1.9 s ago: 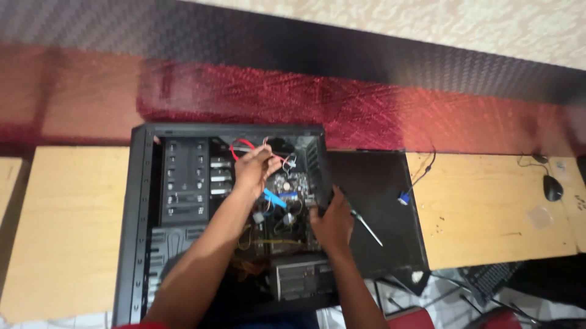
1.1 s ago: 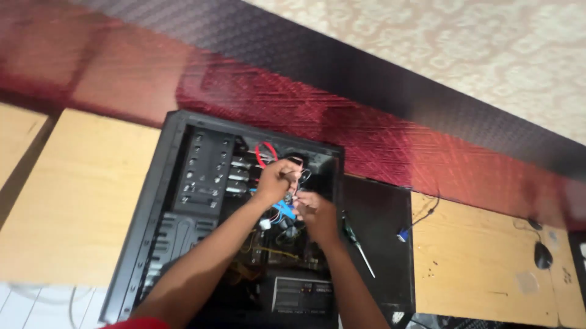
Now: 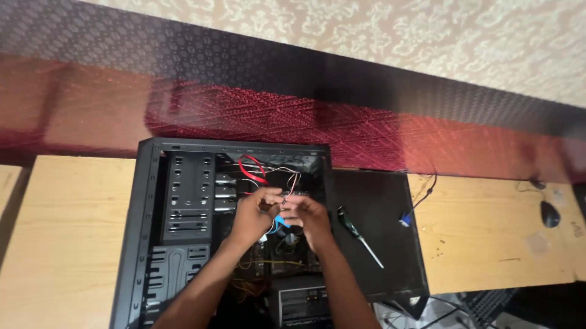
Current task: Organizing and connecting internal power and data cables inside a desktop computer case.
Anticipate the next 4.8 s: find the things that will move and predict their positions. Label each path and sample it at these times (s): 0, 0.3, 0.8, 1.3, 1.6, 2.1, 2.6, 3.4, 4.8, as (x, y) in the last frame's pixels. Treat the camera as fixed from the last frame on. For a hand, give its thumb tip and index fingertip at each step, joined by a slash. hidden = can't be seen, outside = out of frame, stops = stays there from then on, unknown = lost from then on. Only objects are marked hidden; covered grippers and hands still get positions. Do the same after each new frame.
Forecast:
thin red and white wires: (293, 180) (298, 186) (302, 191) (297, 174) (296, 175) (297, 173) stops
left hand: (283, 208)/(282, 193) (279, 206)/(267, 182) (278, 230)/(283, 209) (156, 189)/(159, 181) (151, 187)/(157, 180) (131, 186)/(131, 183) (132, 185)/(128, 177) stops
right hand: (292, 207)/(288, 199) (296, 215)/(290, 198) (281, 228)/(283, 221) (295, 190)/(296, 186) (300, 192)/(301, 193) (302, 189)/(300, 191) (306, 186)/(305, 186) (303, 189)/(302, 187) (302, 192)/(301, 191)

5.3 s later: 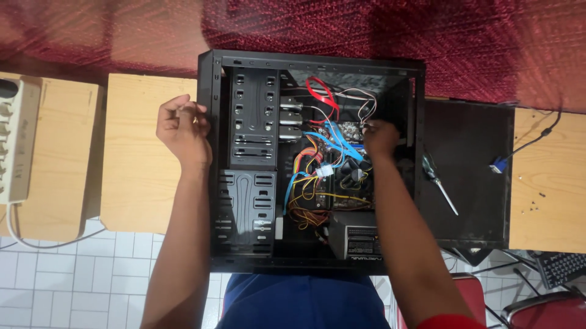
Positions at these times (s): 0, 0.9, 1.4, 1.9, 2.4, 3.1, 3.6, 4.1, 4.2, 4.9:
black desktop computer case: (313, 162) (313, 162) (313, 162) (313, 162) (313, 162) (313, 162) (313, 162) (313, 162) (313, 162) (313, 176)
right hand: (368, 132)/(368, 125) (367, 126)/(364, 122) (361, 127)/(360, 125) (362, 125)/(360, 126) (362, 127)/(363, 123) (355, 134)/(360, 129) (354, 134)/(355, 134) (350, 132)/(348, 126) (358, 139)/(356, 129) (409, 159)/(414, 150)

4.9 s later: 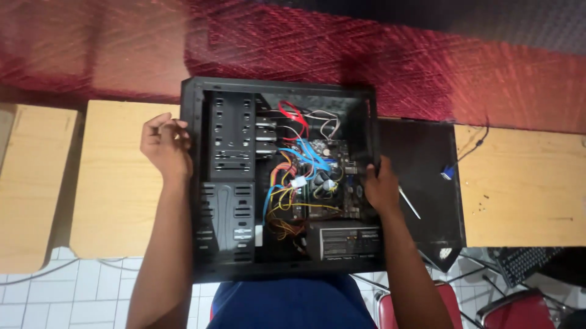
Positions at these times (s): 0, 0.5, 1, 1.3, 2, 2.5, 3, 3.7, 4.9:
black desktop computer case: (286, 180) (281, 180) (282, 181) (279, 179) (269, 154) (269, 156) (278, 160) (278, 160) (271, 158)
green-handled screwdriver: (403, 195) (403, 195) (403, 195) (403, 195) (403, 195) (403, 195) (383, 172) (385, 179) (400, 174)
left hand: (170, 122)/(166, 116) (304, 190)/(314, 180) (326, 162)/(336, 152) (343, 154)/(350, 152) (359, 144)/(356, 151) (340, 153)/(343, 156) (328, 149)/(327, 149) (320, 138)/(322, 141) (350, 161)/(320, 157)
right hand: (371, 166)/(376, 160) (354, 180)/(370, 163) (354, 179)/(365, 163) (350, 183)/(363, 164) (354, 174)/(366, 160) (351, 175)/(364, 160) (380, 182)/(386, 179) (379, 185)/(379, 186) (391, 178)/(388, 180)

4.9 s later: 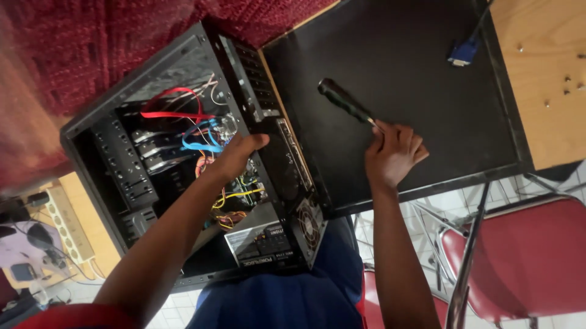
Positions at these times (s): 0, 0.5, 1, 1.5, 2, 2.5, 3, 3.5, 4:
green-handled screwdriver: (369, 120) (379, 122) (378, 122) (379, 124) (382, 124) (385, 122) (394, 120) (399, 119) (408, 104)
left hand: (278, 137)/(267, 134) (269, 171)/(260, 162) (259, 182)/(258, 201) (229, 178)/(247, 184) (238, 169)/(251, 182) (256, 196)/(258, 189) (258, 244)/(256, 220) (263, 248)/(251, 209) (226, 238)/(211, 225)
right hand: (375, 123)/(376, 125) (380, 122)/(383, 124) (381, 123)/(386, 127) (379, 125)/(387, 130) (379, 127)/(388, 129) (384, 126)/(396, 132) (392, 125)/(400, 129) (395, 126)/(402, 127) (410, 114)/(417, 111)

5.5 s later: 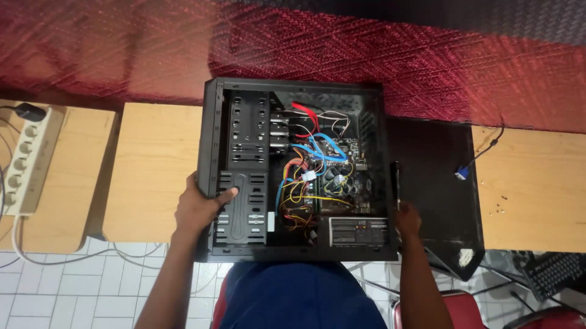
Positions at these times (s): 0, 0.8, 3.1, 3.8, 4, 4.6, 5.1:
black desktop computer case: (296, 172) (295, 171) (289, 172) (321, 175) (320, 172) (326, 178) (321, 177)
green-handled screwdriver: (398, 196) (400, 211) hidden hidden hidden hidden hidden
left hand: (237, 193)/(201, 173) (234, 188)/(208, 166) (230, 159)/(225, 133) (227, 157)/(205, 129) (225, 157)/(203, 131) (224, 161)/(211, 135) (227, 159)/(213, 138)
right hand: (396, 207)/(401, 204) (393, 166)/(411, 150) unknown

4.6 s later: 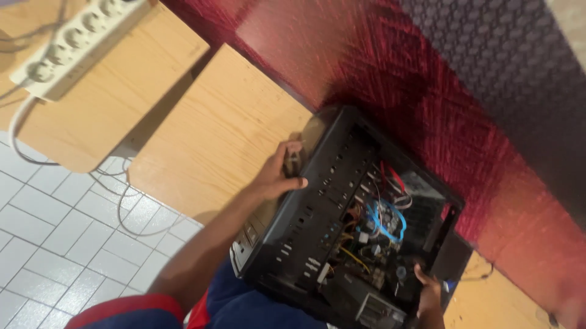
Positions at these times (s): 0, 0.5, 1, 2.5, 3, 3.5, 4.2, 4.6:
black desktop computer case: (348, 227) (343, 223) (341, 220) (350, 209) (374, 235) stops
green-handled screwdriver: hidden hidden hidden (393, 245) outside (473, 233) (454, 223) (454, 225)
left hand: (302, 183)/(300, 144) (300, 177)/(297, 146) (300, 177)/(299, 148) (319, 174)/(300, 139) (360, 179)/(376, 168) (360, 176)/(357, 171) (355, 172)/(349, 167) (355, 172)/(350, 168)
right hand: (417, 267)/(417, 266) (414, 262)/(415, 264) (413, 259)/(413, 260) (476, 291)/(486, 279) outside (416, 205)/(441, 187) (406, 200)/(424, 183) (407, 201)/(424, 184)

